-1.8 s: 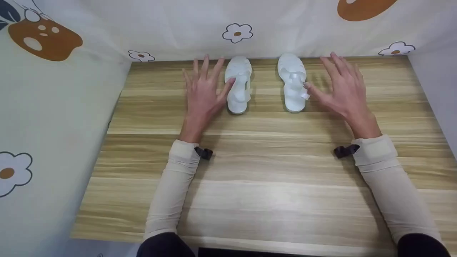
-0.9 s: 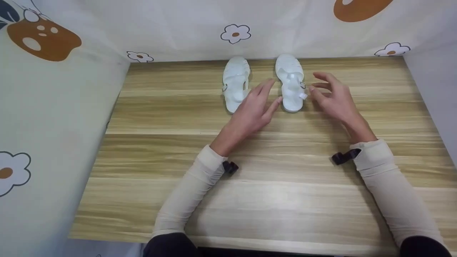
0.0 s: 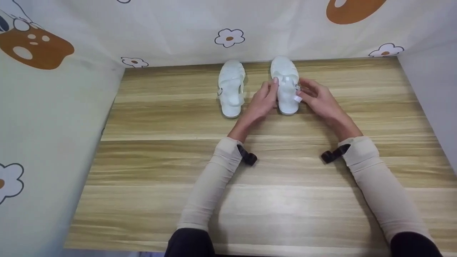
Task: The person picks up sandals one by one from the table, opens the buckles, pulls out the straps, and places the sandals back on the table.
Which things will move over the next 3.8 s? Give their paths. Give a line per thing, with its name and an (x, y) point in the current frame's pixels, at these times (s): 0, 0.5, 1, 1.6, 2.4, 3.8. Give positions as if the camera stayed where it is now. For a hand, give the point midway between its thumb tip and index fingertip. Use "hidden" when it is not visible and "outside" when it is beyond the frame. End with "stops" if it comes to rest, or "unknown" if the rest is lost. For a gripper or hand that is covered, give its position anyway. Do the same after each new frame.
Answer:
white buckled sandal: (286, 86) (286, 87) (283, 89) (281, 102) (280, 114) (281, 114)
left hand: (275, 85) (276, 86) (274, 89) (275, 102) (275, 112) (288, 124)
right hand: (294, 88) (291, 92) (288, 98) (288, 114) (289, 129) (295, 126)

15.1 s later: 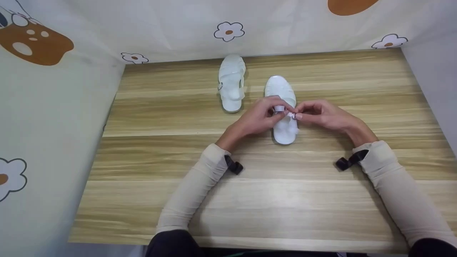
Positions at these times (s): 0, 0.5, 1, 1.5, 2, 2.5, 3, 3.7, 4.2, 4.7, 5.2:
white buckled sandal: (283, 109) (283, 110) (283, 111) (282, 110) (282, 105) (282, 91) (282, 81) (285, 78) stops
left hand: (286, 115) (283, 107) (269, 104) (272, 110) (273, 106) (274, 96) (274, 87) (277, 82) (281, 84) (277, 80) (271, 66)
right hand: (293, 119) (293, 119) (294, 118) (294, 112) (294, 108) (292, 100) (292, 88) (294, 86) (295, 84) (300, 81) (304, 67)

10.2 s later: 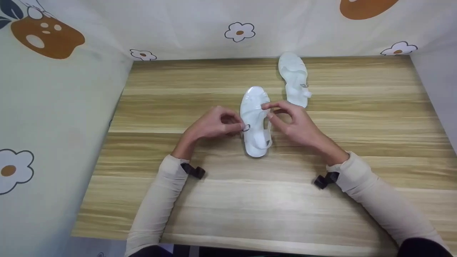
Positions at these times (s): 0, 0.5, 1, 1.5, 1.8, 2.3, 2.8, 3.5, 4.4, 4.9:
right hand: (262, 115) (244, 132) stops

